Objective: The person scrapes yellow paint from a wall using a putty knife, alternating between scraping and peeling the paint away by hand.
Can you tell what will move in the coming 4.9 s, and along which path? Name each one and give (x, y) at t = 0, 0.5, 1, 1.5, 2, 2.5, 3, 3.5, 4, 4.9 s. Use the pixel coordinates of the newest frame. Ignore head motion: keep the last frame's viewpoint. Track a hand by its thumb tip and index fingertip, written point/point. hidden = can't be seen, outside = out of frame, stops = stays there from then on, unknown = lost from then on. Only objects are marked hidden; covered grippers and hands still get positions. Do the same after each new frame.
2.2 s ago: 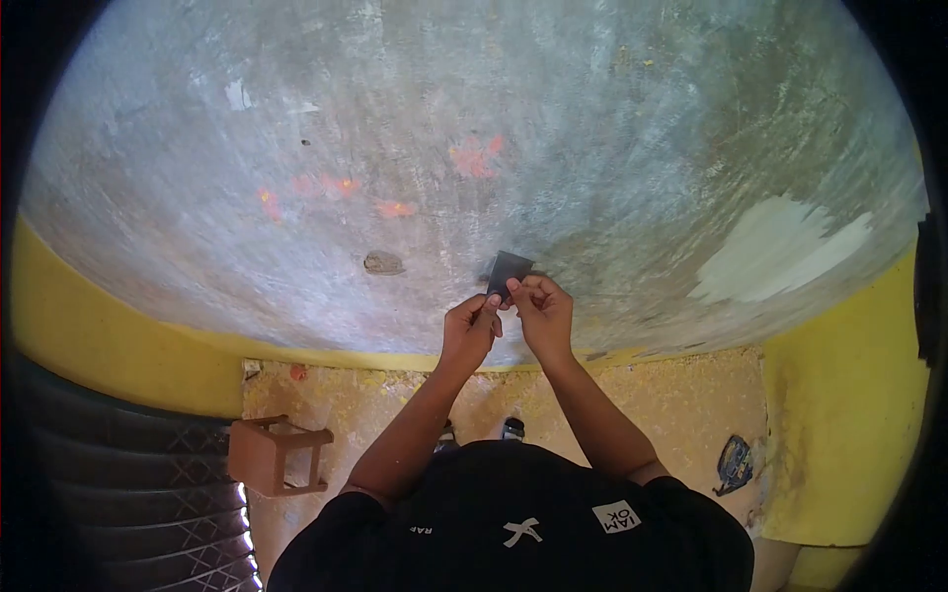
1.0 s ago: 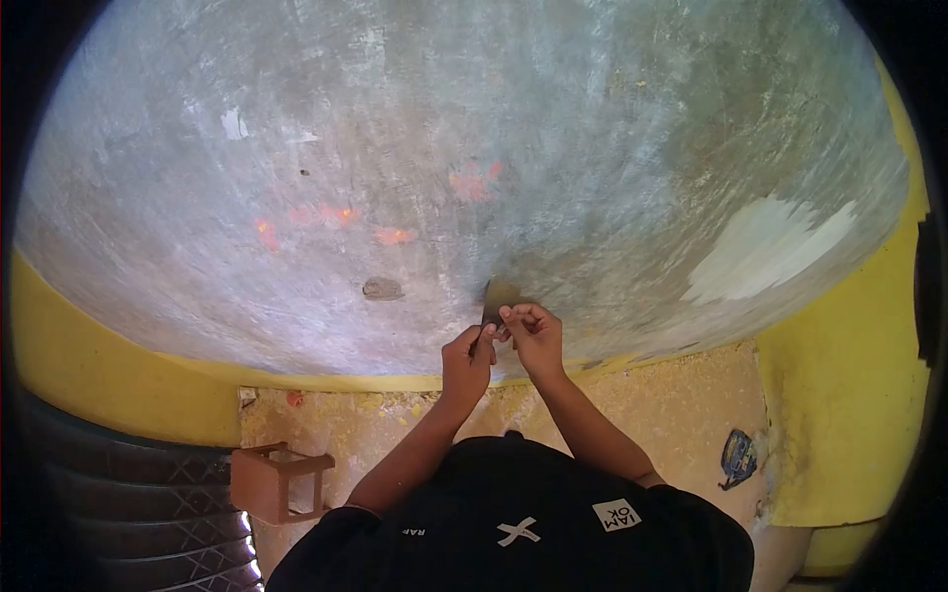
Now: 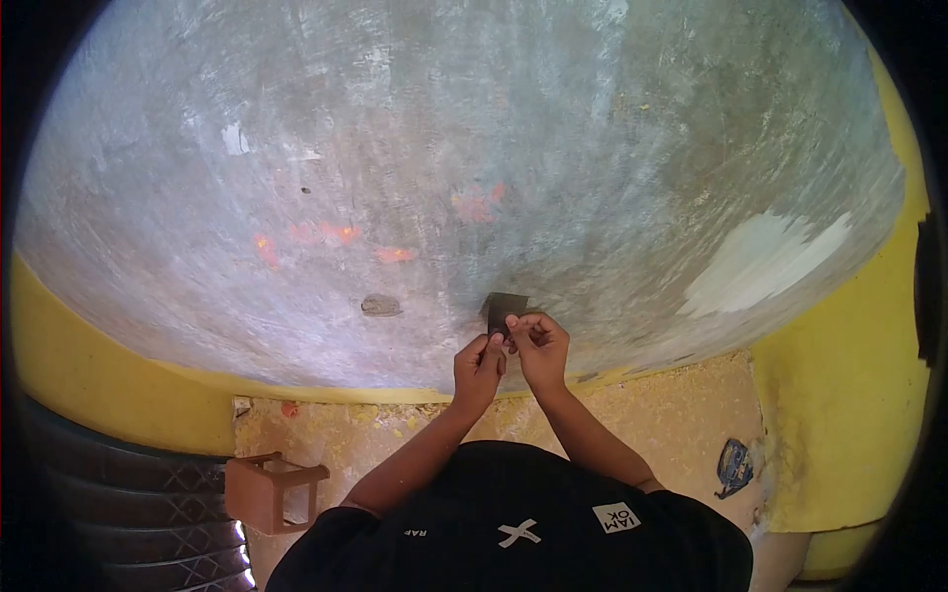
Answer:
putty knife with yellow handle: (501, 329) (508, 315) (508, 314) (511, 401) (568, 434) (704, 491) (753, 455) (820, 414) (840, 360) (861, 276)
left hand: (498, 334)/(508, 347) (503, 323)/(512, 344) (505, 321)/(515, 341) (512, 380)/(519, 392) (572, 415)/(578, 422) (681, 472)/(679, 471) (745, 436)/(741, 437) (820, 398)/(816, 392) (837, 348)/(835, 345) (851, 294)/(851, 294)
right hand: (511, 318)/(514, 326) (518, 306)/(523, 317) (518, 305)/(523, 322) (515, 374)/(520, 388) (568, 450)/(562, 453) (716, 505)/(712, 502) (760, 460)/(762, 450) (820, 418)/(820, 418) (842, 364)/(840, 364) (860, 278)/(861, 275)

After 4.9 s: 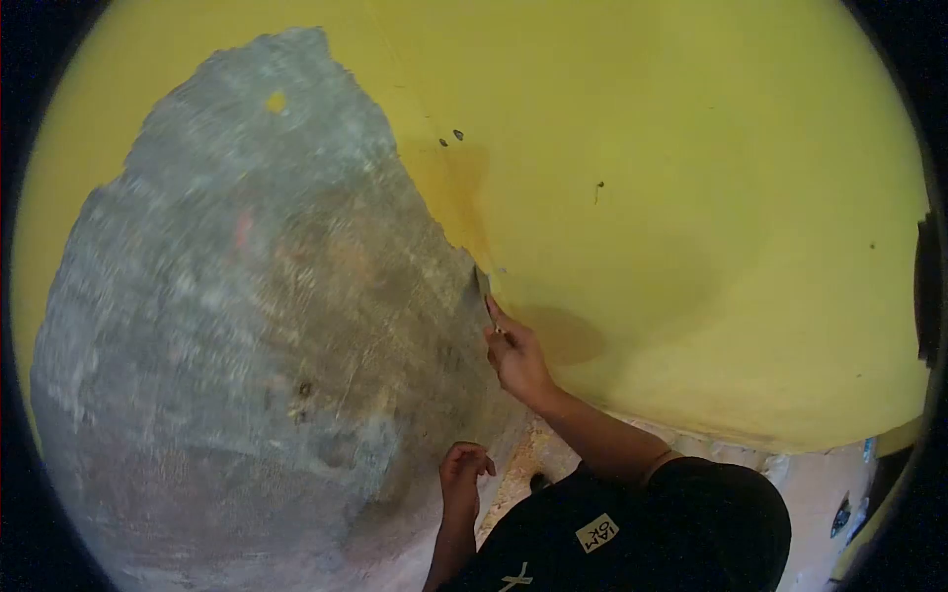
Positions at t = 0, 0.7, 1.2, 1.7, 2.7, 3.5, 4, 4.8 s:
putty knife with yellow handle: (489, 306) (509, 295) (514, 352) (497, 360) (487, 319) (490, 331) (499, 321) (501, 328)
left hand: (481, 450)/(482, 451) (493, 414)/(495, 419) (527, 409)/(494, 372) (498, 400)/(482, 365) (501, 350)/(481, 337) (496, 355)/(488, 339) (507, 350)/(488, 336) (515, 354)/(497, 338)
right hand: (487, 332)/(489, 296) (511, 305)/(499, 282) (516, 358)/(509, 329) (496, 359)/(496, 311) (495, 338)/(486, 283) (493, 343)/(484, 288) (502, 332)/(491, 283) (509, 333)/(493, 293)

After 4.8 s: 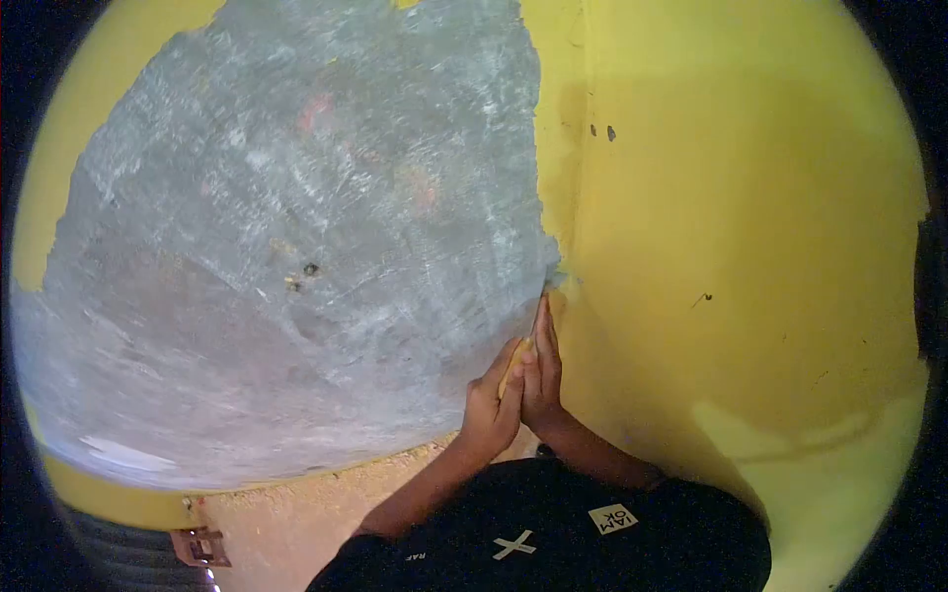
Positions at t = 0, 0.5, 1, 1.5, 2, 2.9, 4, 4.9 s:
putty knife with yellow handle: (530, 334) (541, 325) (527, 332) (523, 327) (543, 322) (541, 326) (535, 323) (521, 306)
left hand: (522, 367)/(521, 340) (529, 350)/(530, 325) (509, 357)/(513, 334) (509, 349)/(512, 328) (527, 348)/(528, 325) (532, 351)/(533, 329) (523, 351)/(523, 326) (498, 338)/(505, 306)

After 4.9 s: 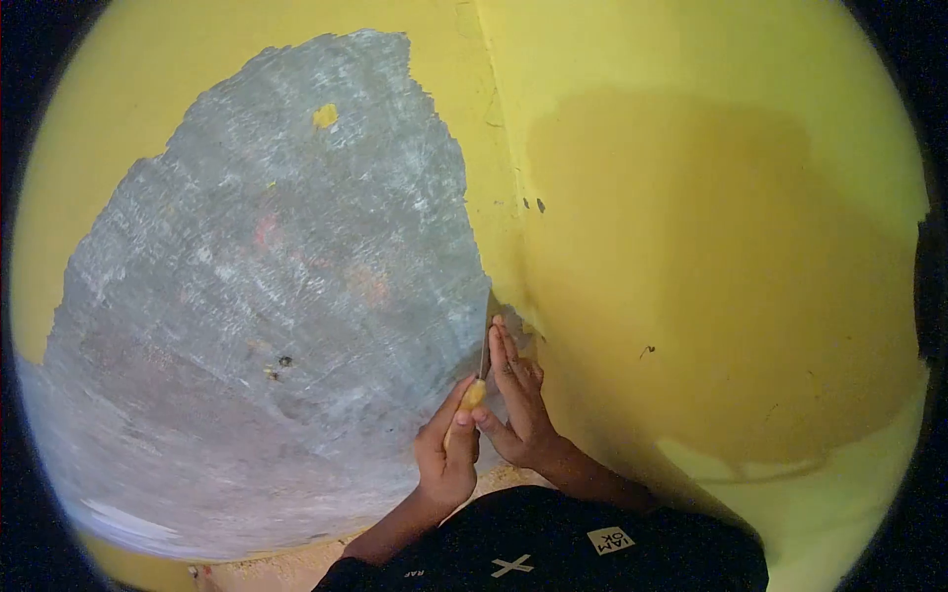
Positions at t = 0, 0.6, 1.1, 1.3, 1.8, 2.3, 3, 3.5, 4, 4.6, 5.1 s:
putty knife with yellow handle: (481, 374) (469, 390) (487, 348) (494, 359) (486, 346) (482, 359) (462, 360) (491, 394) (492, 370) (480, 377) (506, 342)
left hand: (463, 407)/(469, 376) (455, 427)/(456, 395) (471, 382)/(473, 353) (502, 414)/(491, 369) (494, 391)/(491, 399) (497, 415)/(502, 415) (455, 403)/(468, 408) (508, 436)/(506, 438) (509, 421)/(505, 419) (499, 433)/(498, 428) (508, 399)/(511, 397)
right hand: (468, 412)/(495, 331) (463, 436)/(484, 358) (480, 398)/(508, 325) (482, 409)/(508, 331) (481, 406)/(501, 335) (483, 417)/(489, 349) (483, 413)/(483, 356) (500, 431)/(502, 371) (496, 406)/(509, 335) (483, 415)/(486, 347) (501, 386)/(514, 322)

